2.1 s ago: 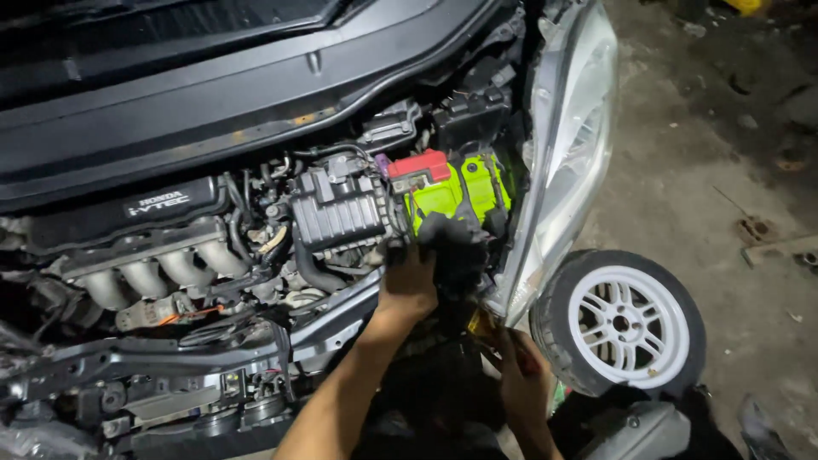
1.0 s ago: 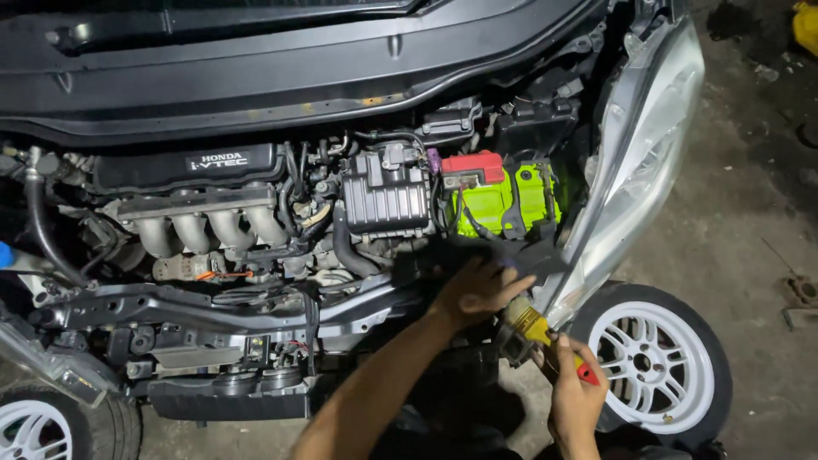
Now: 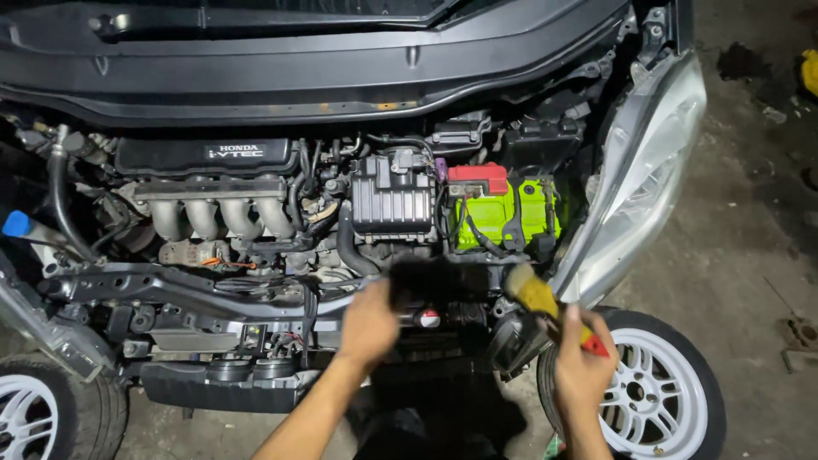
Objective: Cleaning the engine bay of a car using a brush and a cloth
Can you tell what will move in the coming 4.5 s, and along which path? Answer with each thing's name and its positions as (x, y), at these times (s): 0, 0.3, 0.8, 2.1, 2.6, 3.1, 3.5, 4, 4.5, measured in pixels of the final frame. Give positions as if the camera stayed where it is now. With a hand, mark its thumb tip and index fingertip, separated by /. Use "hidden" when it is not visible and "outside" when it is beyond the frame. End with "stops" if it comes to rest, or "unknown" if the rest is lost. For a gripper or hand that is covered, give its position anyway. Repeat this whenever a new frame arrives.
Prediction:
yellow paintbrush with red handle tip: (552, 307) (459, 268) (411, 252) (385, 358) (402, 335) (383, 285) (352, 283) (458, 372) (472, 375)
dark grey and blue cloth: (406, 279) (352, 277) (351, 282) (350, 277) (350, 276) (334, 274) (293, 240) (427, 254) (438, 294)
left hand: (405, 304)/(400, 294) (355, 312)/(359, 286) (358, 327)/(340, 280) (353, 305)/(347, 285) (348, 306)/(343, 289) (329, 314)/(329, 282) (299, 267)/(296, 262) (406, 286)/(424, 268) (417, 310)/(432, 297)
right hand: (569, 310)/(561, 312) (451, 274)/(454, 263) (392, 258)/(406, 251) (395, 358)/(396, 354) (386, 341)/(391, 327) (371, 289)/(374, 302) (356, 271)/(360, 282) (480, 363)/(467, 381) (495, 364)/(483, 385)

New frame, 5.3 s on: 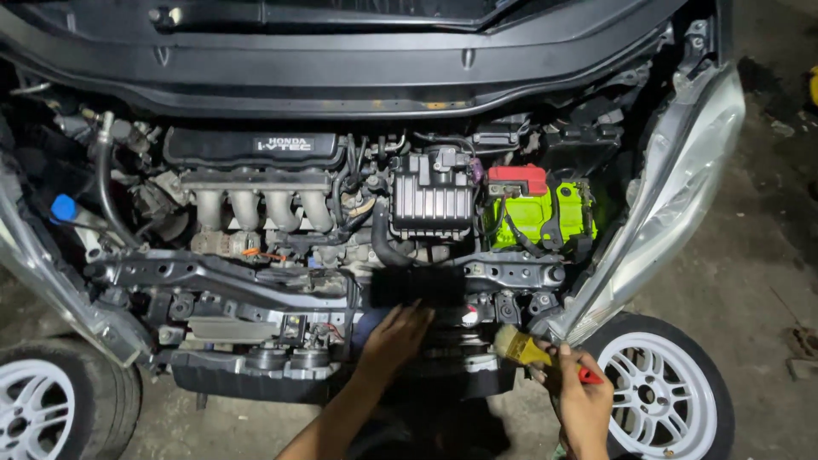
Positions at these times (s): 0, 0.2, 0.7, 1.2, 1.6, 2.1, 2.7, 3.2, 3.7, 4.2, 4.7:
yellow paintbrush with red handle tip: (543, 355) (539, 345) (511, 339) (382, 278) (374, 281) (366, 287) (356, 355) (363, 374) (429, 413) (435, 402) (426, 399)
dark grey and blue cloth: (390, 313) (413, 301) (386, 309) (303, 288) (296, 269) (266, 271) (299, 275) (348, 243) (380, 310) (384, 309) (372, 315)
left hand: (416, 330)/(434, 313) (423, 333)/(433, 311) (402, 350)/(400, 320) (317, 331)/(311, 300) (285, 292)/(279, 250) (255, 285)/(258, 249) (294, 310)/(286, 270) (354, 282)/(355, 258) (375, 334)/(385, 318) (389, 357)/(375, 319) (381, 369)/(371, 323)
right hand: (564, 348)/(555, 367) (556, 335)/(546, 347) (527, 328)/(519, 338) (378, 275)/(388, 278) (373, 274)/(378, 289) (361, 293)/(369, 294) (358, 355)/(363, 355) (354, 371)/(357, 357) (440, 413)/(428, 423) (447, 403)/(437, 405) (439, 399)/(426, 406)

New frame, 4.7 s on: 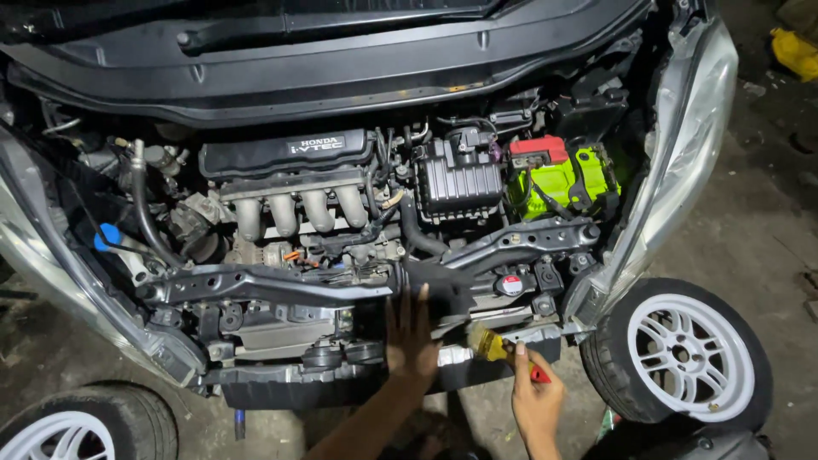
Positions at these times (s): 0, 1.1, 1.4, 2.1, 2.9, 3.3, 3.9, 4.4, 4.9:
yellow paintbrush with red handle tip: (506, 351) (516, 362) (517, 369) (488, 383) (356, 320) (308, 317) (301, 320) (329, 335) (311, 333)
dark grey and blue cloth: (432, 289) (443, 275) (457, 261) (447, 258) (266, 271) (280, 277) (277, 275) (274, 276) (267, 276)
left hand: (447, 341)/(435, 294) (438, 316)/(436, 290) (477, 293)/(472, 265) (435, 270)/(435, 264) (252, 290)/(261, 268) (265, 293)/(271, 269) (262, 291)/(269, 271) (263, 289)/(269, 272) (256, 286)/(263, 270)
right hand: (520, 348)/(507, 359) (534, 360)/(526, 381) (536, 365)/(523, 376) (508, 378)/(497, 387) (360, 348)/(341, 326) (289, 332)/(293, 318) (285, 333)/(293, 322) (327, 334)/(331, 336) (318, 328)/(315, 334)

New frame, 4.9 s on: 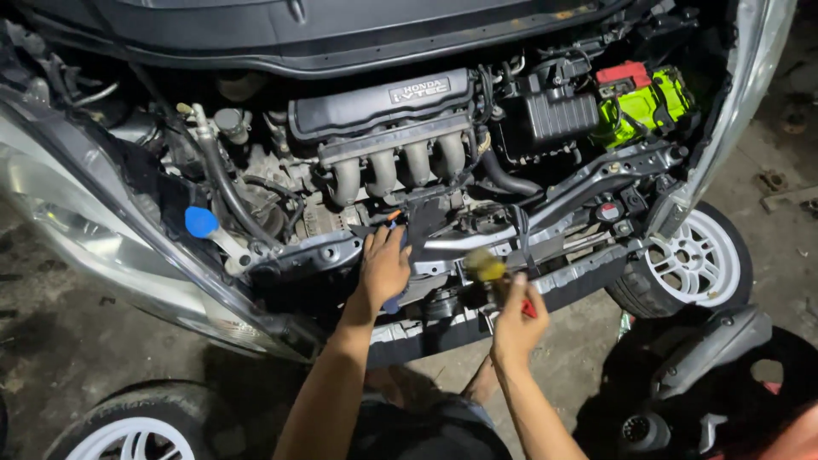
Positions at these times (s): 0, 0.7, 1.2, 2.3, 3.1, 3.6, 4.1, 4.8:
yellow paintbrush with red handle tip: (500, 280) (470, 280) (463, 284) (445, 264) (386, 216) (450, 220) (382, 297) (378, 286)
dark grey and blue cloth: (414, 234) (413, 232) (409, 234) (349, 244) (333, 242) (335, 247) stops
left hand: (407, 246)/(404, 230) (404, 247)/(401, 229) (401, 248)/(400, 230) (337, 250)/(336, 225) (331, 249)/(323, 223) (333, 249)/(326, 223) stops
right hand: (511, 273)/(501, 280) (474, 279)/(469, 283) (465, 285)/(457, 293) (427, 269)/(429, 270) (394, 199)/(396, 215) (457, 206)/(459, 226) (380, 309)/(386, 303) (364, 305)/(369, 298)

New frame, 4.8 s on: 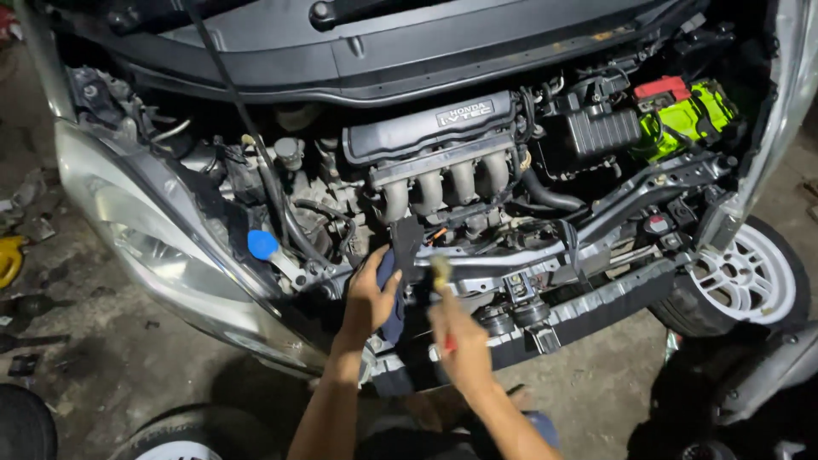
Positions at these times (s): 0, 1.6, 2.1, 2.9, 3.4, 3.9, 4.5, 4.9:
yellow paintbrush with red handle tip: (445, 302) (596, 328) (585, 322) (592, 321) (519, 283) (419, 266) (334, 265) (307, 271)
dark grey and blue cloth: (399, 268) (457, 261) (491, 262) (471, 268) (391, 280) (376, 287) (279, 320) (261, 329)
left hand: (395, 272)/(386, 246) (428, 272)/(453, 254) (463, 278)/(491, 252) (450, 294)/(458, 256) (362, 309)/(373, 282) (351, 305)/(355, 281) (249, 308)/(263, 296) (240, 312)/(254, 314)
right hand: (433, 320)/(436, 314) (613, 323)/(605, 342) (604, 318)/(596, 337) (614, 316)/(606, 331) (519, 286)/(526, 274) (418, 267)/(421, 255) (329, 268)/(335, 265) (293, 276)/(300, 279)

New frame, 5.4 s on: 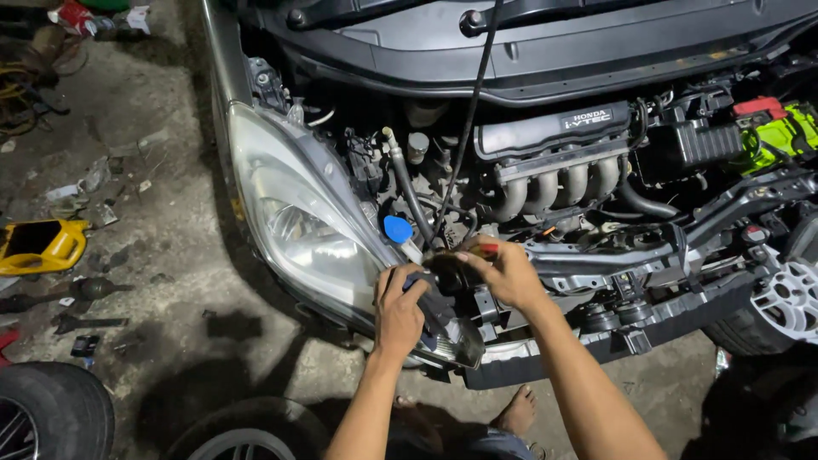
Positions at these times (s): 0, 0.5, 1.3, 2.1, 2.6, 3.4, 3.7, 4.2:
yellow paintbrush with red handle tip: (470, 252) (462, 255) (498, 251) (539, 283) (495, 328) (513, 316) (504, 319) (476, 331)
left hand: (410, 288)/(425, 294) (412, 290)/(424, 295) (411, 292)/(424, 296) (403, 300)/(423, 294) (402, 299)/(425, 294) (404, 306)/(427, 295) stops
right hand: (459, 254)/(460, 252) (462, 263)/(461, 259) (502, 262)/(498, 252) (529, 318)/(525, 287) (500, 333)/(493, 331) (526, 313)/(521, 318) (516, 316)/(509, 322) (477, 332)/(475, 320)

